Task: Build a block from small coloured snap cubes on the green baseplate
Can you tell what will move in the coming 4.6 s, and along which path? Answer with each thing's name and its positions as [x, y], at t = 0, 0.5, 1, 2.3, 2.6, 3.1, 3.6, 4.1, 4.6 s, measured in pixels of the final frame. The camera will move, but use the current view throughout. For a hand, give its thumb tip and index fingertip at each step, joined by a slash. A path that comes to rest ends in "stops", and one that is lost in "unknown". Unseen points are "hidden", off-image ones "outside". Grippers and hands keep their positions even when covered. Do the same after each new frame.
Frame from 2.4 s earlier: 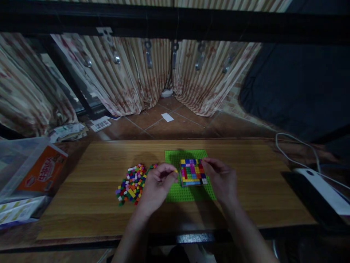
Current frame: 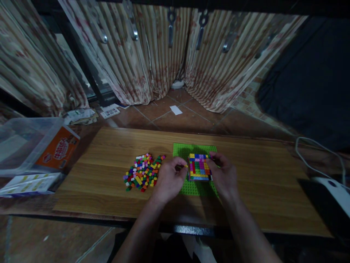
yellow snap cube: [186, 167] [186, 164] [191, 162] [207, 161] hidden hidden hidden hidden hidden
left hand: [186, 168]/[189, 168] [186, 165]/[189, 165] [192, 163]/[192, 160] [191, 169]/[193, 166] [191, 170]/[193, 167] [191, 170]/[193, 167] [190, 169]/[193, 167] [142, 146]/[142, 147] [128, 150]/[128, 148]
right hand: [207, 158]/[208, 154] [211, 155]/[211, 153] [196, 167]/[192, 160] [209, 161]/[209, 159] [213, 157]/[212, 157] [208, 157]/[209, 157] [210, 157]/[211, 157] [173, 184]/[168, 185] [157, 187]/[154, 187]

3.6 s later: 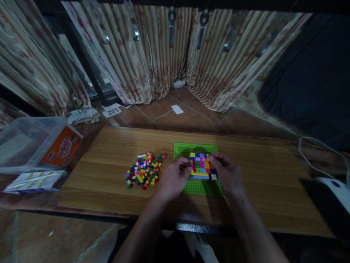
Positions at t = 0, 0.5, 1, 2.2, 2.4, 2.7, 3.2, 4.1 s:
yellow snap cube: hidden hidden hidden [156, 176] [165, 172] [206, 159] [212, 160] [210, 160]
left hand: [191, 168]/[193, 166] [143, 145]/[143, 146] [130, 149]/[130, 147] [135, 149]/[136, 147] [141, 150]/[142, 148] [157, 150]/[155, 151] [186, 162]/[188, 161] [193, 169]/[195, 167]
right hand: [211, 156]/[212, 156] [173, 183]/[169, 183] [158, 185]/[155, 186] [157, 177]/[155, 179] [166, 174]/[162, 174] [207, 162]/[205, 159] [213, 161]/[211, 160] [212, 156]/[214, 157]

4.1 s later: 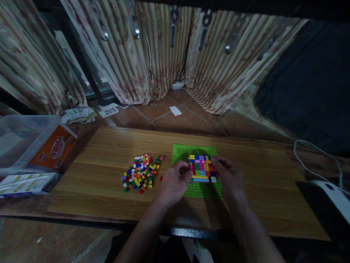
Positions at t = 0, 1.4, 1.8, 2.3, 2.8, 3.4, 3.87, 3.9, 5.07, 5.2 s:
yellow-orange snap cube: hidden hidden hidden [154, 181] [219, 160] [212, 161] stops
left hand: [192, 172]/[194, 170] [148, 149]/[148, 148] [140, 150]/[140, 149] [143, 151]/[143, 149] [172, 157]/[171, 156] [189, 167]/[192, 168] [190, 168]/[194, 170] [190, 168]/[194, 170] [193, 173]/[192, 158] [192, 172]/[192, 157]
right hand: [211, 158]/[213, 159] [167, 188]/[163, 187] [148, 191]/[151, 189] [155, 183]/[153, 186] [222, 158]/[221, 160] [213, 160]/[213, 162] [215, 159]/[214, 161] [215, 159]/[214, 161] [214, 157]/[212, 159] [221, 154]/[215, 157]

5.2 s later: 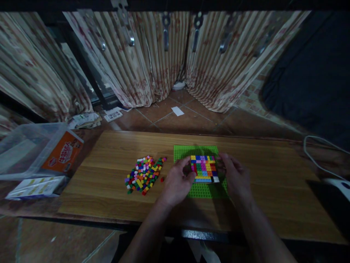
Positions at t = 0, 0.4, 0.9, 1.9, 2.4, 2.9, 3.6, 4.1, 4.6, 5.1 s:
red snap cube: [162, 179] [162, 179] [162, 179] [160, 180] [158, 181] [175, 173] [200, 161] [194, 162] stops
left hand: [193, 173]/[193, 158] [193, 170]/[195, 157] [195, 176]/[196, 173] [164, 168]/[170, 168] [121, 156]/[122, 155] [135, 157]/[135, 155] [185, 168]/[188, 162] [192, 174]/[195, 163] [192, 179]/[195, 162] [193, 183]/[194, 162]
right hand: [222, 154]/[217, 157] [214, 156]/[209, 153] [214, 154]/[208, 153] [229, 153]/[221, 153] [158, 184]/[156, 184] [162, 181]/[157, 184] [202, 164]/[201, 163] [197, 163]/[196, 162] [197, 165]/[195, 164] [198, 168]/[194, 165]

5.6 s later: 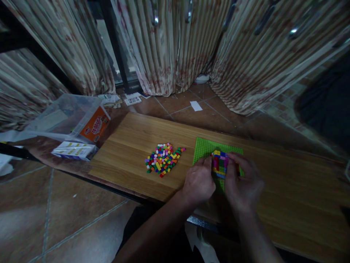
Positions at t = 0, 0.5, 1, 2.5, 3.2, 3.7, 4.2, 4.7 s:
small pinkish snap cube: hidden hidden hidden [227, 156] [220, 158] [218, 159] [220, 159] hidden
left hand: [209, 173]/[214, 158] [159, 134]/[163, 130] [139, 131]/[146, 129] [207, 159]/[209, 153] [213, 166]/[219, 157] [213, 166]/[218, 157] [213, 167]/[218, 157] [177, 139]/[177, 135]
right hand: [232, 161]/[226, 155] [180, 177]/[174, 174] [161, 176]/[160, 178] [230, 159]/[225, 156] [222, 157]/[221, 156] [221, 157]/[225, 155] [221, 156]/[226, 155] [219, 164]/[219, 160]

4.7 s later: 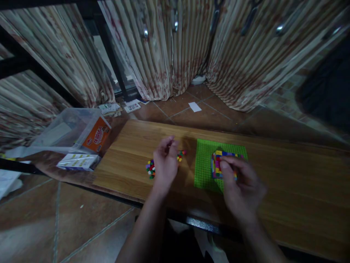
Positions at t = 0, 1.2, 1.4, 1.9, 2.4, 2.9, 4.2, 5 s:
red-orange snap cube: hidden [198, 163] [225, 158] [223, 160] [223, 159] [223, 159] [222, 158] hidden
left hand: [176, 143]/[176, 139] [178, 147]/[179, 145] [195, 155]/[198, 152] [219, 170]/[218, 158] [218, 170]/[217, 158] [218, 171]/[218, 158] [216, 172]/[220, 160] [201, 163]/[206, 152]
right hand: [221, 165]/[220, 161] [201, 167]/[196, 163] [227, 163]/[223, 158] [226, 160]/[223, 159] [226, 160]/[221, 160] [228, 161]/[225, 159] [228, 165]/[220, 160] [227, 164]/[221, 159]

